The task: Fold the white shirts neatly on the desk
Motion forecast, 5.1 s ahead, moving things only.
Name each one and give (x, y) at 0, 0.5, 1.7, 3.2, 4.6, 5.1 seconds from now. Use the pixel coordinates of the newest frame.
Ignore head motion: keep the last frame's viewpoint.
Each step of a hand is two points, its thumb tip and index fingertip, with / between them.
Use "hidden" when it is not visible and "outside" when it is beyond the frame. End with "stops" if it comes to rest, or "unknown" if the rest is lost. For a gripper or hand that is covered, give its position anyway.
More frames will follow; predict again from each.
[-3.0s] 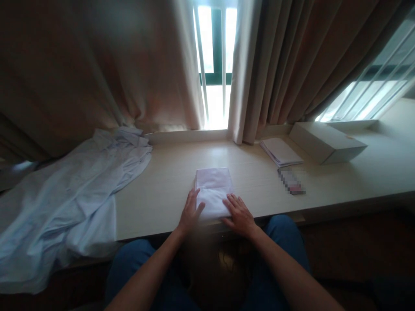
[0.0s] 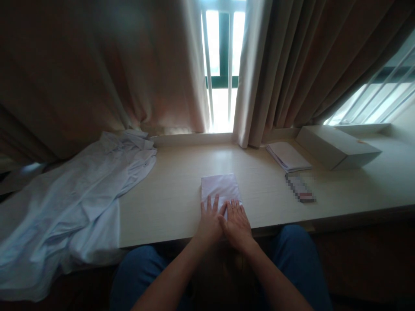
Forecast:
folded white shirt: (220, 199) (218, 199) (219, 204) (220, 199) (210, 216) (224, 203)
left hand: (226, 218)/(228, 202) (232, 220)/(227, 198) (225, 185)/(220, 178) (220, 215)/(222, 202) (212, 170)/(211, 178) (219, 201)/(220, 193)
right hand: (219, 217)/(226, 201) (216, 194)/(225, 184) (222, 185)/(223, 177) (223, 215)/(226, 200) (227, 202)/(225, 196) (245, 200)/(244, 202)

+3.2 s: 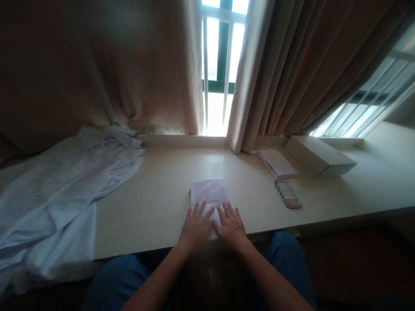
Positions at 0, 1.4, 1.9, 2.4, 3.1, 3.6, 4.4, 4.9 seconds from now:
folded white shirt: (211, 205) (202, 224) (215, 209) (214, 210) (215, 209) (215, 209) (214, 210) (210, 212)
left hand: (210, 221)/(213, 208) (206, 175)/(204, 183) (211, 208)/(211, 199) (210, 201)/(210, 191) (185, 219)/(182, 219) (195, 214)/(193, 214) (193, 221)/(193, 216) (183, 227)/(178, 218)
right hand: (213, 222)/(218, 206) (221, 210)/(218, 203) (237, 207)/(236, 208) (218, 204)/(225, 191) (219, 206)/(227, 192) unknown

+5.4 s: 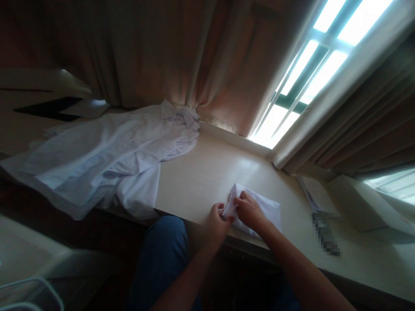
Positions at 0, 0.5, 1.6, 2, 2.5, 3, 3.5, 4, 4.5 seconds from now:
left hand: (232, 217)/(224, 205) (234, 219)/(229, 208) (235, 208)/(229, 207) (231, 213)/(231, 212) (253, 205)/(249, 193) (243, 192)/(243, 189) (242, 187)/(240, 188) (246, 214)/(244, 199) (244, 212)/(239, 196)
right hand: (240, 207)/(235, 205) (238, 204)/(236, 204) (253, 208)/(250, 194) (270, 220)/(270, 211) (264, 213)/(269, 204) (278, 207)/(282, 203) (278, 201)/(275, 204) (281, 204)/(280, 205) (281, 220)/(277, 221)

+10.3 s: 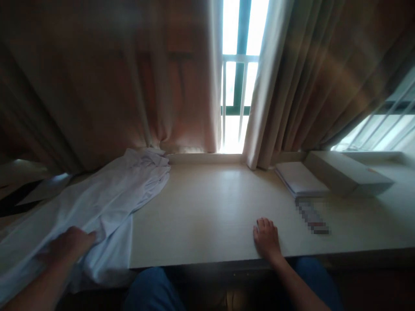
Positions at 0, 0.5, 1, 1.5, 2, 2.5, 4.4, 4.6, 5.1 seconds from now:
white collared shirt: hidden hidden (115, 211) (197, 238) (210, 244) (203, 241) (196, 242) (200, 244) (203, 248)
right hand: (257, 226)/(257, 222) (258, 226)/(258, 222) (258, 227)/(258, 222) (256, 224)/(257, 223) (239, 238)/(238, 241) (229, 261)/(229, 258) (232, 228)/(230, 226) (235, 223)/(231, 223) (246, 224)/(236, 219)

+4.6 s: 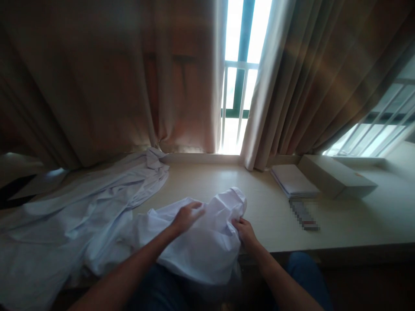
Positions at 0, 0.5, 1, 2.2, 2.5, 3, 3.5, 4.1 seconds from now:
white collared shirt: (200, 238) (204, 240) (217, 241) (281, 226) (262, 227) (267, 214) (264, 197) (228, 226)
left hand: (204, 210)/(202, 204) (230, 218)/(234, 216) (245, 202)/(246, 201) (199, 175)/(195, 177) (185, 169)/(180, 175) (161, 145)/(158, 153) (135, 122)/(134, 131) (172, 201)/(167, 203)
right hand: (232, 220)/(229, 219) (244, 219)/(235, 215) (255, 192)/(246, 187) (342, 125)/(336, 126) (306, 141)/(302, 138) (329, 105)/(315, 101) (288, 63)/(282, 61) (228, 175)/(227, 175)

